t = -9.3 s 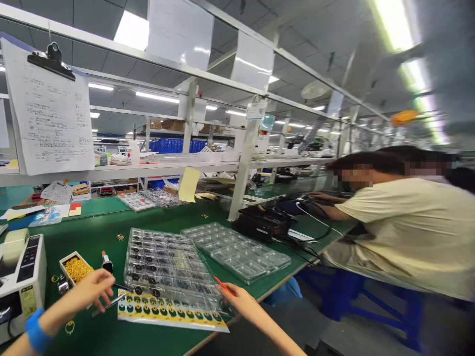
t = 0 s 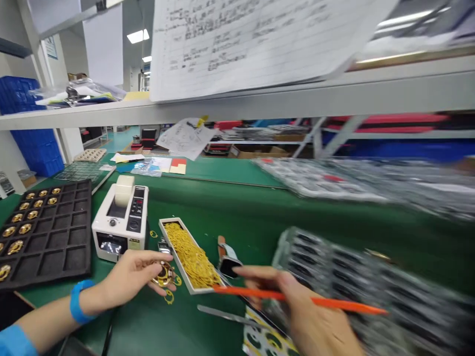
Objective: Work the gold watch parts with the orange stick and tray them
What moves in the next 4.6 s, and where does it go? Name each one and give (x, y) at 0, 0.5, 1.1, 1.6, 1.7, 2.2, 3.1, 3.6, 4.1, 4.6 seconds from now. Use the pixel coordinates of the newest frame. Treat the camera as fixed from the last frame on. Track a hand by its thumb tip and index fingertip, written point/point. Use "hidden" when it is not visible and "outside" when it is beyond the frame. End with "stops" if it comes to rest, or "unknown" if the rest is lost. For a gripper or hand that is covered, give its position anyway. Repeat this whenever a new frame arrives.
orange stick: (297, 299) (227, 300) (211, 322) (221, 325) (212, 327) (257, 320) (206, 312) (229, 278) (358, 338) (339, 321)
gold watch case: (163, 275) (176, 267) (174, 265) (178, 272) (178, 272) (172, 282) (184, 288) (174, 278) stops
left hand: (165, 260)/(170, 257) (173, 258)/(181, 255) (173, 256)/(181, 252) (178, 266)/(184, 259) (179, 265)/(184, 260) (188, 288)/(180, 277) (182, 296)/(192, 278) (187, 288)/(185, 270) (191, 290)/(185, 269) (184, 284)/(182, 265)
right hand: (269, 274)/(229, 276) (205, 288)/(194, 288) (208, 320)/(183, 300) (205, 304)/(186, 288) (204, 311)/(181, 292) (241, 299)/(216, 279) (193, 293)/(191, 302) (224, 272)/(222, 281) (327, 326)/(319, 336) (299, 307)/(286, 308)

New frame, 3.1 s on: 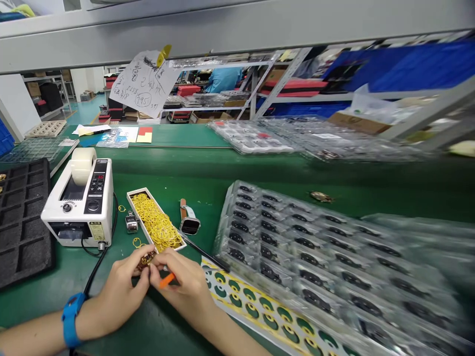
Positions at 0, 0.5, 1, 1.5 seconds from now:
orange stick: (166, 280) (186, 238) (272, 259) (262, 251)
gold watch case: (147, 261) (138, 254) stops
left hand: (145, 269)/(155, 248) (149, 261)/(148, 242) (152, 264)/(148, 241) (146, 258)/(145, 237)
right hand: (155, 264)/(153, 274) (182, 234)/(180, 242) (253, 256)/(248, 265) (237, 247)/(228, 250)

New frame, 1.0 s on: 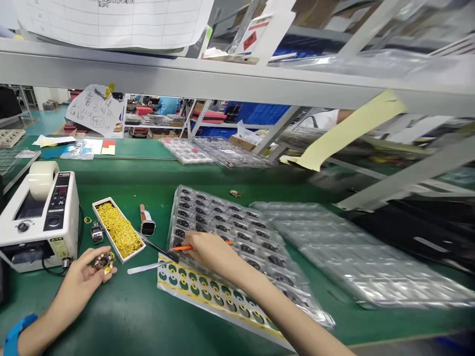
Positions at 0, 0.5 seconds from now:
right hand: (193, 246)/(190, 254) (181, 241)/(176, 245)

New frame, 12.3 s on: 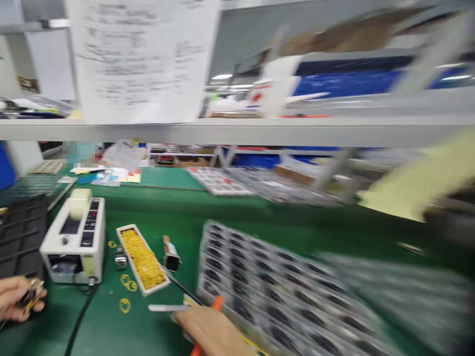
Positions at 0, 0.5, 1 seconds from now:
orange stick: (207, 327) (112, 247) (54, 198)
gold watch case: hidden outside (7, 215)

